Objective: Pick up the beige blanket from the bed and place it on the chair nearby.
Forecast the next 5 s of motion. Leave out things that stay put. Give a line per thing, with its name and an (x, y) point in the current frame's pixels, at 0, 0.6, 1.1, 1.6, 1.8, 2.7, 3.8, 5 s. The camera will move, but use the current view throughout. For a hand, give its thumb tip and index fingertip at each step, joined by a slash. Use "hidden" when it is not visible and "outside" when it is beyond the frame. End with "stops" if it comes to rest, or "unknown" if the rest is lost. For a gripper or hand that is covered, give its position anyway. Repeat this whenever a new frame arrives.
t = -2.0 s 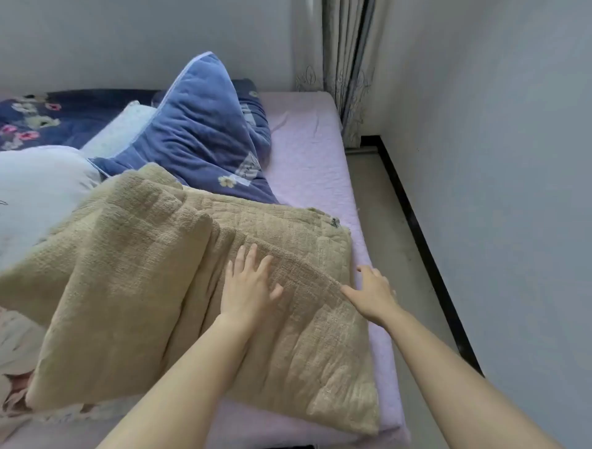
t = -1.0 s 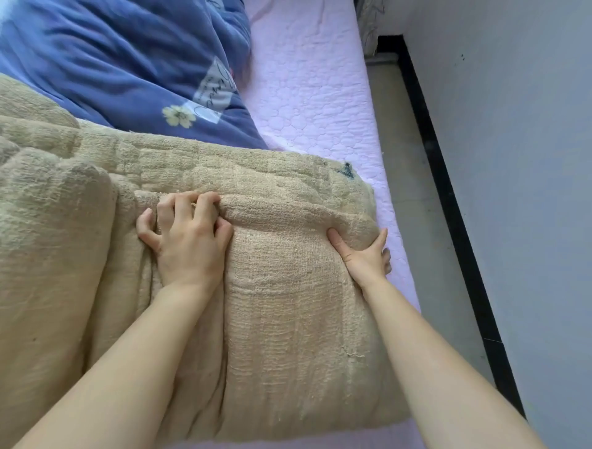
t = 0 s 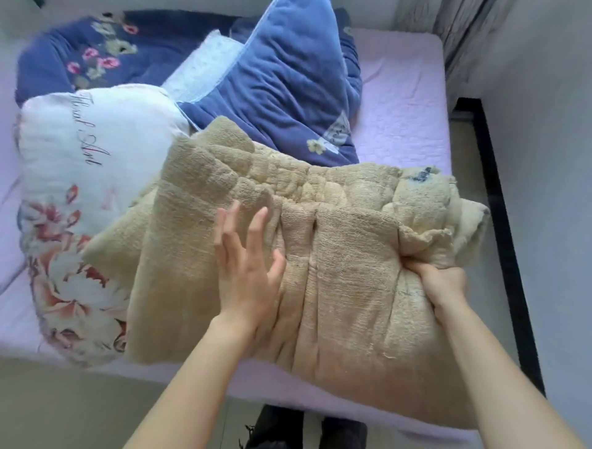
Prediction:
folded beige blanket: (301, 268) (269, 263) (269, 322) outside outside outside hidden outside
left hand: (276, 248)/(258, 210) (176, 217)/(150, 197) (177, 283)/(165, 262) outside outside unknown
right hand: (398, 258)/(419, 265) (376, 251)/(418, 271) (378, 323)/(397, 316) outside outside outside outside outside

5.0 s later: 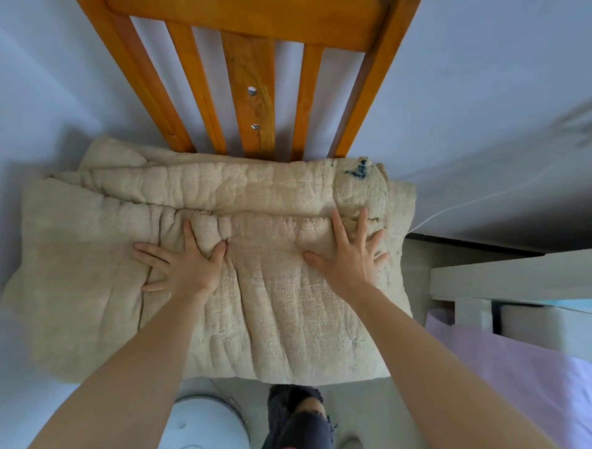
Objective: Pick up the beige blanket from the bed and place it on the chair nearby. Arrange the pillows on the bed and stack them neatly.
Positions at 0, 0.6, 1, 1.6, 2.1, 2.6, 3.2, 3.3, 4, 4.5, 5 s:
folded beige blanket: (222, 264) (277, 348) (277, 348) hidden hidden hidden hidden hidden hidden hidden hidden
left hand: (228, 237)/(184, 217) (486, 396)/(470, 342) outside outside outside outside outside outside outside outside outside
right hand: (305, 250)/(334, 207) outside/(569, 421) outside outside outside outside outside outside outside outside outside

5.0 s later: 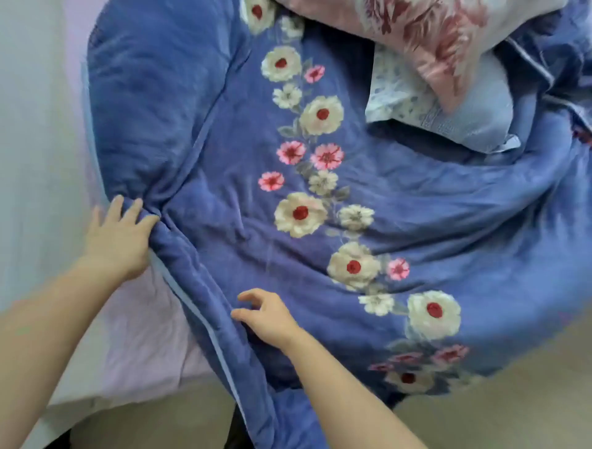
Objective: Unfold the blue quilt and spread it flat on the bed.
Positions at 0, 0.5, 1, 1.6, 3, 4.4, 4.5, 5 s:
blue floral quilt: (342, 194) (326, 226) (258, 252) (262, 223) (186, 189) (223, 264) (223, 261) (208, 204)
left hand: (140, 236)/(151, 216) (226, 376)/(201, 386) (147, 253)/(84, 233) (99, 361)/(66, 363) (51, 250)/(44, 214) (76, 434)/(35, 409) (84, 424)/(41, 410) (100, 280)/(76, 263)
right hand: (233, 315)/(237, 305) (344, 358)/(356, 316) (260, 287)/(266, 305) (233, 291)/(233, 292) (75, 178)/(71, 163) (183, 406)/(195, 402) (186, 379)/(196, 381) (160, 251)/(164, 235)

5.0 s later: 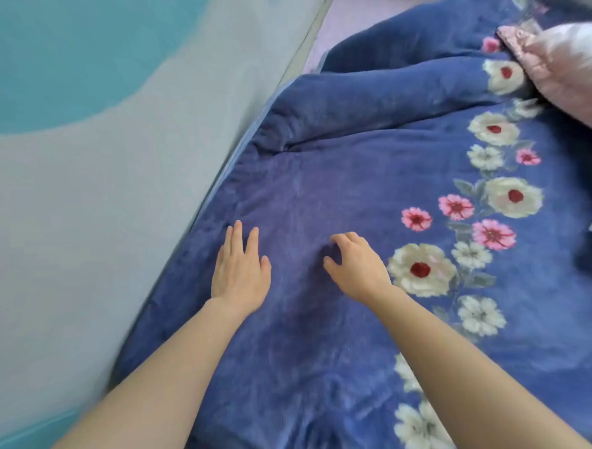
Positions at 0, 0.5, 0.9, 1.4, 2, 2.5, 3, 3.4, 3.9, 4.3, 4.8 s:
blue floral quilt: (398, 231) (384, 143) (356, 140) (342, 104) (382, 140) (391, 223) (497, 344) (543, 386) outside (551, 405) (483, 375)
left hand: (263, 250)/(249, 221) (307, 146)/(289, 132) (306, 151)/(293, 134) (306, 152)/(290, 130) (301, 144)/(281, 123) (272, 219)/(259, 192) (457, 429)/(431, 372) outside outside outside (284, 432)/(269, 422)
right hand: (328, 253)/(333, 237) (361, 83)/(364, 74) (322, 70)/(339, 73) (313, 38)/(310, 44) (363, 154)/(378, 131) (355, 265)/(362, 241) outside outside outside outside outside

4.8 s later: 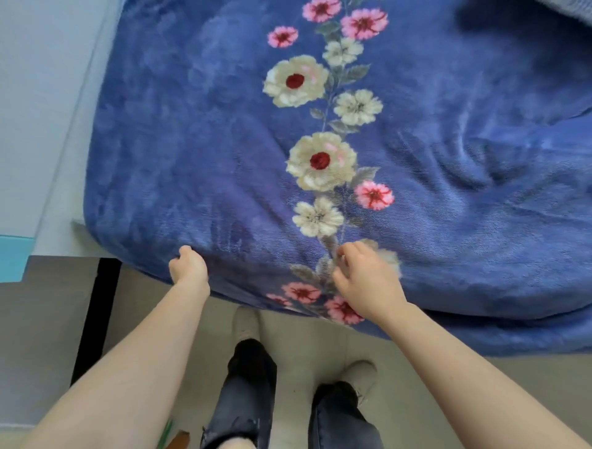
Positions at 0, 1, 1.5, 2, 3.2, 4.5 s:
blue floral quilt: (342, 162) (191, 146) (227, 138) (399, 151) outside outside
left hand: (184, 251)/(184, 255) (81, 246)/(85, 253) (123, 229)/(107, 235) (389, 257)/(364, 223) outside outside
right hand: (336, 263)/(342, 259) (137, 223)/(132, 225) (199, 233)/(203, 224) (474, 284)/(479, 263) outside outside

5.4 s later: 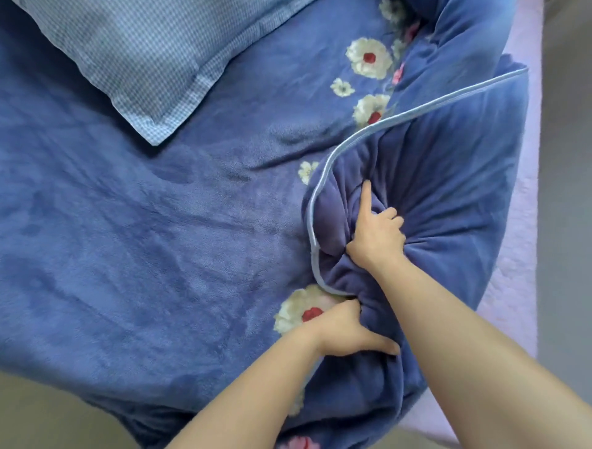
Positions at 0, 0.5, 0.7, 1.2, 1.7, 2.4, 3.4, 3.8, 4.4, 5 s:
blue floral quilt: (259, 222) (346, 269) (413, 329) (420, 338) (431, 332) (428, 327) (401, 299) (414, 256) (425, 210) (477, 212)
left hand: (402, 351)/(384, 331) outside/(545, 443) outside outside outside outside (433, 407)/(394, 385) (468, 294)/(454, 261) (482, 258)/(465, 240) (577, 203)/(542, 204)
right hand: (352, 244)/(370, 181) (545, 326)/(533, 289) outside/(575, 366) outside (539, 411)/(516, 408) (540, 430)/outside (545, 383)/(545, 374) (543, 287)/(546, 285) (531, 177)/(543, 157) (575, 157)/(554, 158)

